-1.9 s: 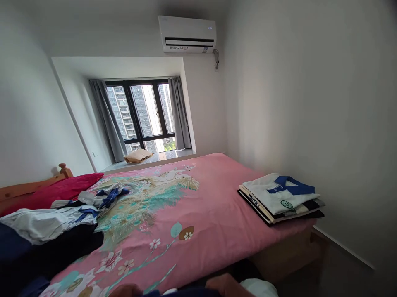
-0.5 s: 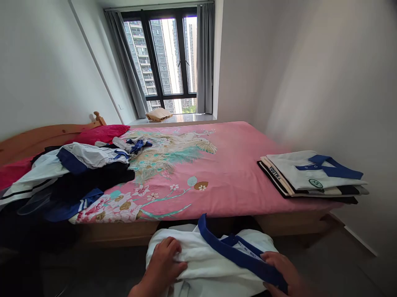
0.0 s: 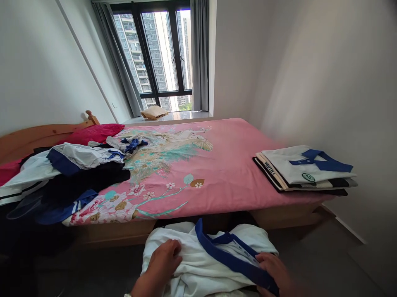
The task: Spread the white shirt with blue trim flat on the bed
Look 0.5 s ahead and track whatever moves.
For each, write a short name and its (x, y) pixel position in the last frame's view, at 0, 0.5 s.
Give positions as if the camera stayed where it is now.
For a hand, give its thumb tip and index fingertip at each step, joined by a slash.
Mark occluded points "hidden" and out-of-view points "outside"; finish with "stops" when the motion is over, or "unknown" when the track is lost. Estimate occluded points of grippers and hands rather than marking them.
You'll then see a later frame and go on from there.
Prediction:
left hand: (175, 258)/(179, 255) (163, 246)/(160, 251)
right hand: (260, 281)/(258, 269) (244, 239)/(243, 233)

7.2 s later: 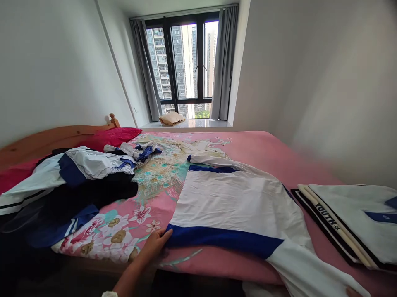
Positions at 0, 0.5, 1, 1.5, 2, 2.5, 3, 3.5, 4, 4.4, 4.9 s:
white long-sleeved shirt with blue trim: (230, 206) (231, 208) (232, 208) (237, 225) (234, 225) (239, 217) (254, 222) (265, 175) (281, 109) (222, 147) (218, 198)
left hand: (175, 227)/(172, 236) (175, 262)/(171, 257) (173, 243)/(165, 247) (161, 261)/(160, 248) (163, 268)/(164, 260) (170, 235)/(174, 224) (150, 232)/(154, 219) unknown

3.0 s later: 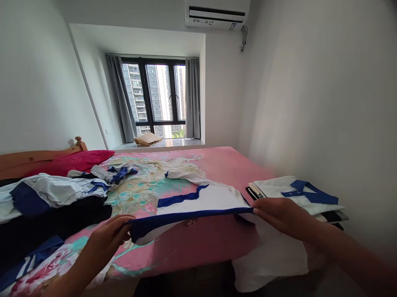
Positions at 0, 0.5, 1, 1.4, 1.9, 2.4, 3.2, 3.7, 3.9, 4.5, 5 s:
white long-sleeved shirt with blue trim: (205, 203) (204, 171) (204, 138) (188, 161) (192, 205) (192, 215) (197, 211) (196, 211) (193, 210) (185, 207) (178, 209)

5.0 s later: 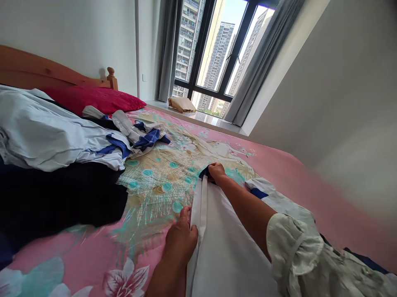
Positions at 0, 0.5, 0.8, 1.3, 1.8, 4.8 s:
left hand: (191, 227)/(191, 209) (190, 226)/(190, 213) (194, 233)/(189, 209) (195, 232)/(191, 232) (187, 234)/(186, 236) unknown
right hand: (205, 166)/(206, 168) (204, 177)/(202, 175) (199, 175)/(198, 173) (193, 176)/(196, 180) (188, 192)/(195, 197) outside

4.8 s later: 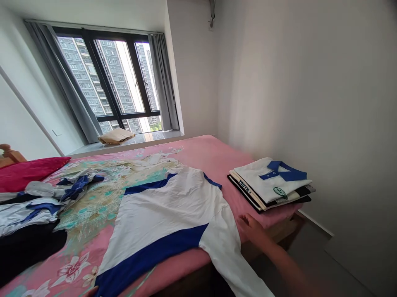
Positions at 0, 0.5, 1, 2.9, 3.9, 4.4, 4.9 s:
right hand: (238, 217)/(239, 223) (228, 197)/(230, 203) (228, 200)/(230, 206) (233, 205)/(233, 207) (217, 208)/(220, 198) (190, 209)/(188, 201) (222, 189)/(226, 191)

